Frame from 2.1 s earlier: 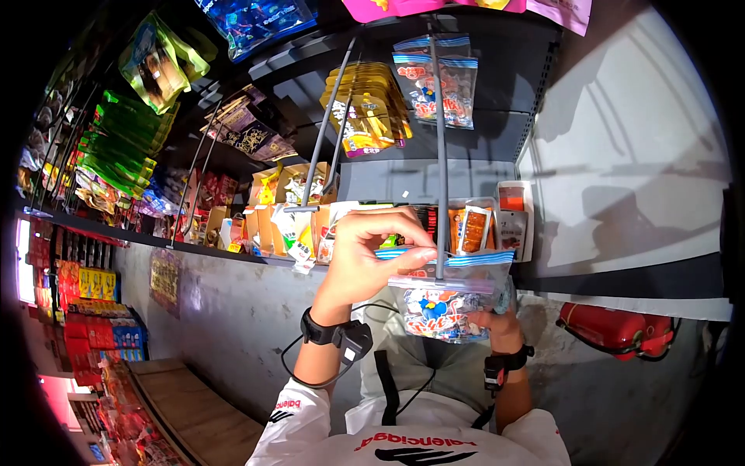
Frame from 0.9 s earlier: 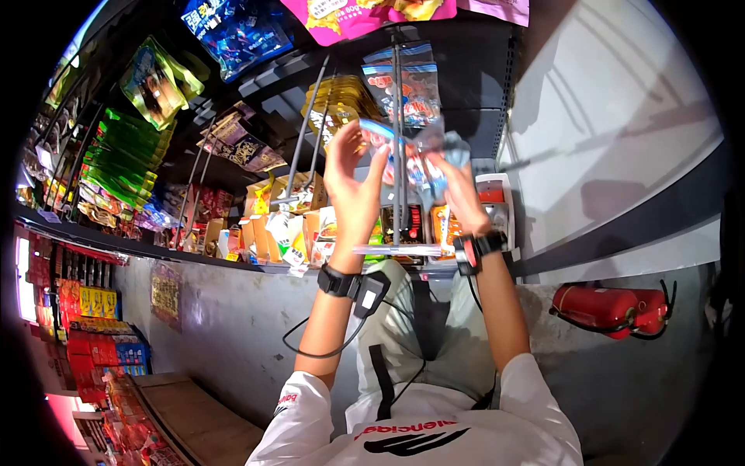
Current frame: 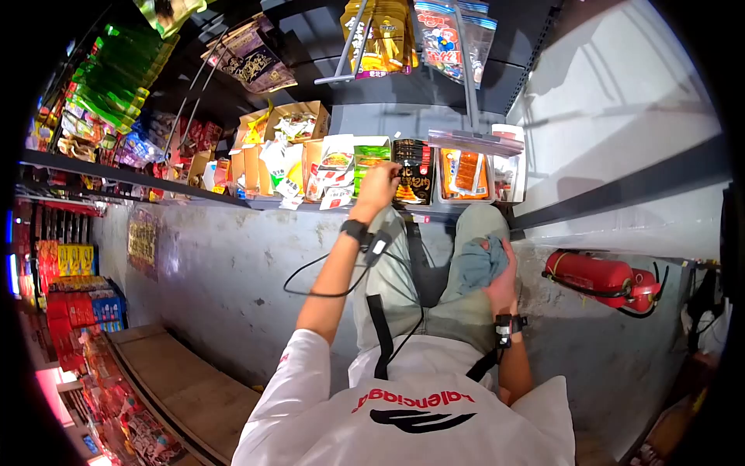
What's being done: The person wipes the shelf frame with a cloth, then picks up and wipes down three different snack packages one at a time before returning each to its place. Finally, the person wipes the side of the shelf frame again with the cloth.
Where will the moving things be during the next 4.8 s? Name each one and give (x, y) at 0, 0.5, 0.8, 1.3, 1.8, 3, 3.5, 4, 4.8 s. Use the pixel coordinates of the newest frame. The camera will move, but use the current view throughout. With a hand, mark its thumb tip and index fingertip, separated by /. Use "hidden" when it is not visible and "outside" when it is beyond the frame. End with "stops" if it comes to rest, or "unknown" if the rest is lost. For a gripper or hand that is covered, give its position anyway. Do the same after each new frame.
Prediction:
light blue cleaning cloth: (478, 263) (473, 257) (479, 242) (459, 234) (473, 282) (422, 245) (466, 302) (466, 261) (475, 251)
black snack packet: (411, 181) (418, 181) (430, 219) (429, 254) (415, 273) (406, 306) (458, 244) (411, 177) (413, 177)
green snack packet: (368, 163) (368, 163) (368, 163) (368, 163) (368, 163) (368, 163) (368, 163) (368, 163) (389, 173)
left hand: (396, 175)/(397, 164) (403, 177)/(399, 173) (403, 201)/(399, 191) (420, 257)/(429, 250) (389, 243)/(391, 245) (376, 293)/(400, 261) (461, 253)/(435, 211) (395, 175)/(394, 173) (395, 158)/(394, 151)
right hand: (506, 236)/(492, 240) (496, 233)/(481, 237) (476, 240)/(476, 220) (437, 264)/(445, 237) (469, 252)/(449, 245) (411, 292)/(400, 249) (463, 275)/(463, 253) (465, 246)/(466, 243) (490, 232)/(484, 223)

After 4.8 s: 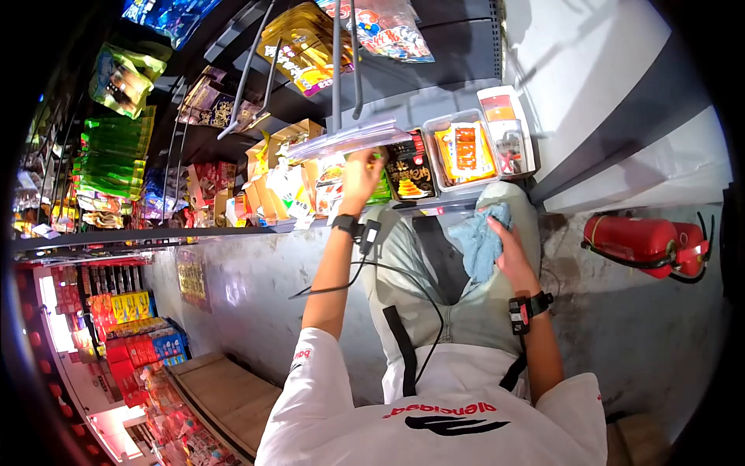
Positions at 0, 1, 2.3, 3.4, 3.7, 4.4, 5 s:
light blue cleaning cloth: (480, 241) (475, 240) (407, 262) (449, 302) (437, 297) (469, 268) (471, 266)
green snack packet: (380, 175) (355, 192) (394, 252) (423, 279) (413, 273) (369, 178) (369, 178)
left hand: (379, 158)/(376, 151) (326, 198)/(322, 195) (367, 271)/(401, 245) (400, 275)/(381, 256) (372, 252)/(361, 250) (330, 174)/(328, 166) (348, 170)/(348, 159)
right hand: (491, 216)/(485, 206) (484, 227)/(482, 214) (392, 311)/(387, 273) (448, 277)/(413, 280) (416, 318)/(414, 290) (471, 251)/(466, 248) (479, 248)/(472, 239)

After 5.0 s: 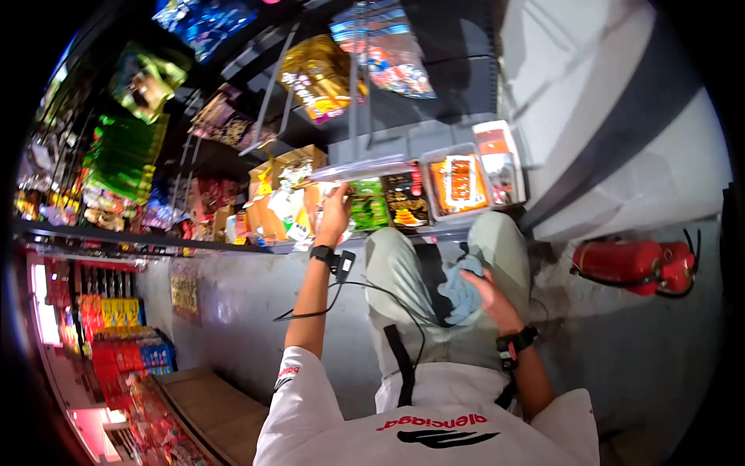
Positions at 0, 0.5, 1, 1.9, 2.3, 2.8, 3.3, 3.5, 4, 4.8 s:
light blue cleaning cloth: (461, 289) (460, 284) (462, 282) (463, 283) (499, 262) (436, 255) (433, 214) (487, 244) (491, 270) hidden
orange snack packet with clear front: (459, 183) (459, 183) (459, 183) (460, 180) (451, 221) (423, 276) (445, 251) (467, 272) (465, 272) (503, 279)
left hand: (349, 196)/(350, 186) (371, 182)/(365, 180) (450, 204)/(442, 192) (443, 199)/(442, 194) (424, 216)/(424, 216) (419, 284)/(437, 272) (448, 302)/(455, 272) (458, 319)/(474, 291) (463, 313)/(474, 283) (490, 324)/(505, 285)
right hand: (469, 272)/(462, 264) (469, 271)/(463, 261) (479, 288)/(464, 263) (469, 271)/(461, 262) (502, 260)/(500, 241) (434, 281)/(437, 240) (483, 267)/(459, 248) (502, 269)/(473, 253) (504, 279)/(472, 263) (537, 289)/(509, 266)

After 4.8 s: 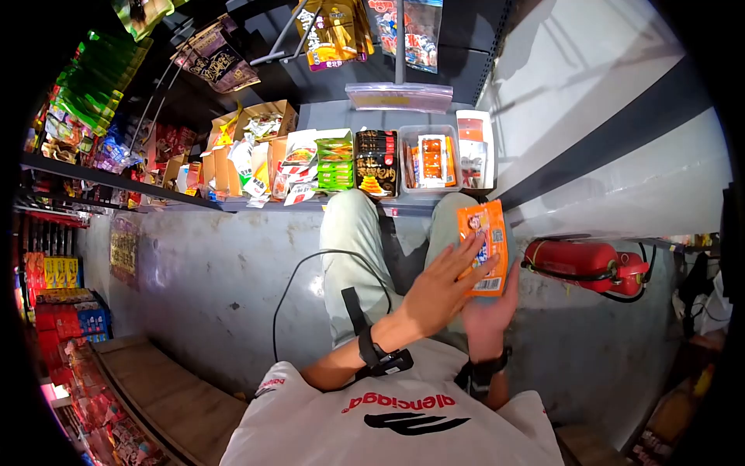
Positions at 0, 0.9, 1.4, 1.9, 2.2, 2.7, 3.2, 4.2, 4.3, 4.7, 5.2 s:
light blue cleaning cloth: hidden (442, 247) (433, 267) (463, 254) (462, 251) (473, 242) (469, 250) (524, 192) (565, 155) (601, 157) (619, 154)
orange snack packet with clear front: (482, 248) (432, 240) (429, 200) (417, 152) hidden hidden hidden hidden hidden hidden hidden
left hand: (469, 290)/(491, 249) (423, 212)/(425, 214) (420, 172)/(420, 175) (421, 126)/(419, 120) (462, 127)/(455, 125) (474, 151)/(476, 145) (485, 141)/(481, 140) (508, 167)/(512, 145) (546, 125)/(546, 97) (603, 133)/(599, 117) (596, 95)/(593, 127)
right hand: (514, 261)/(489, 236) (461, 256)/(446, 245) (445, 263)/(431, 256) (489, 240)/(472, 230) (487, 237)/(468, 229) (501, 243)/(485, 227) (495, 236)/(477, 225) (536, 227)/(543, 211) (550, 220)/(564, 202) (570, 215)/(596, 212) (612, 173)/(641, 161)

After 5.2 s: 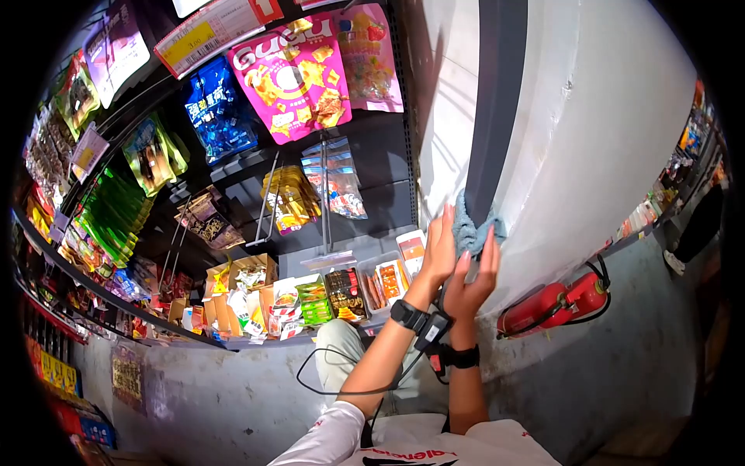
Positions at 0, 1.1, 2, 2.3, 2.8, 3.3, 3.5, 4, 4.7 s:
light blue cleaning cloth: (476, 231) (465, 232) (464, 235) (450, 276) (446, 280) (451, 268) (455, 261) (456, 260) (454, 276)
left hand: (445, 203)/(460, 221) (461, 237)/(462, 226) (458, 251)/(453, 227) (444, 278)/(446, 268) (442, 292)/(444, 284) (448, 273)/(441, 256) (449, 266)/(445, 251) (444, 263)/(448, 263) (443, 276)/(443, 281)
right hand: (469, 248)/(493, 225) (461, 250)/(485, 231) (458, 253)/(480, 238) (445, 281)/(465, 268) (453, 293)/(470, 276) (448, 277)/(466, 267) (448, 272)/(459, 265) (441, 273)/(461, 265) (442, 277)/(454, 273)

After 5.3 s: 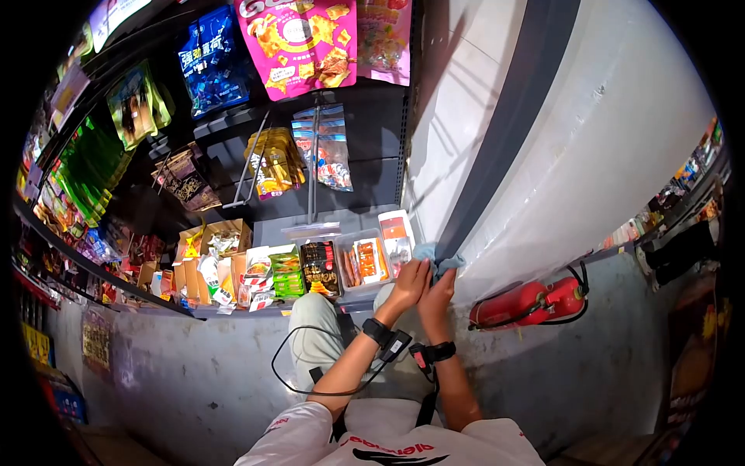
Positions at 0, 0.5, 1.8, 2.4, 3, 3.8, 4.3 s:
light blue cleaning cloth: (436, 259) (459, 200) hidden hidden hidden hidden hidden
left hand: (427, 261)/(423, 268) (466, 220)/(451, 198) unknown
right hand: (432, 265)/(448, 256) (459, 208)/(477, 195) unknown

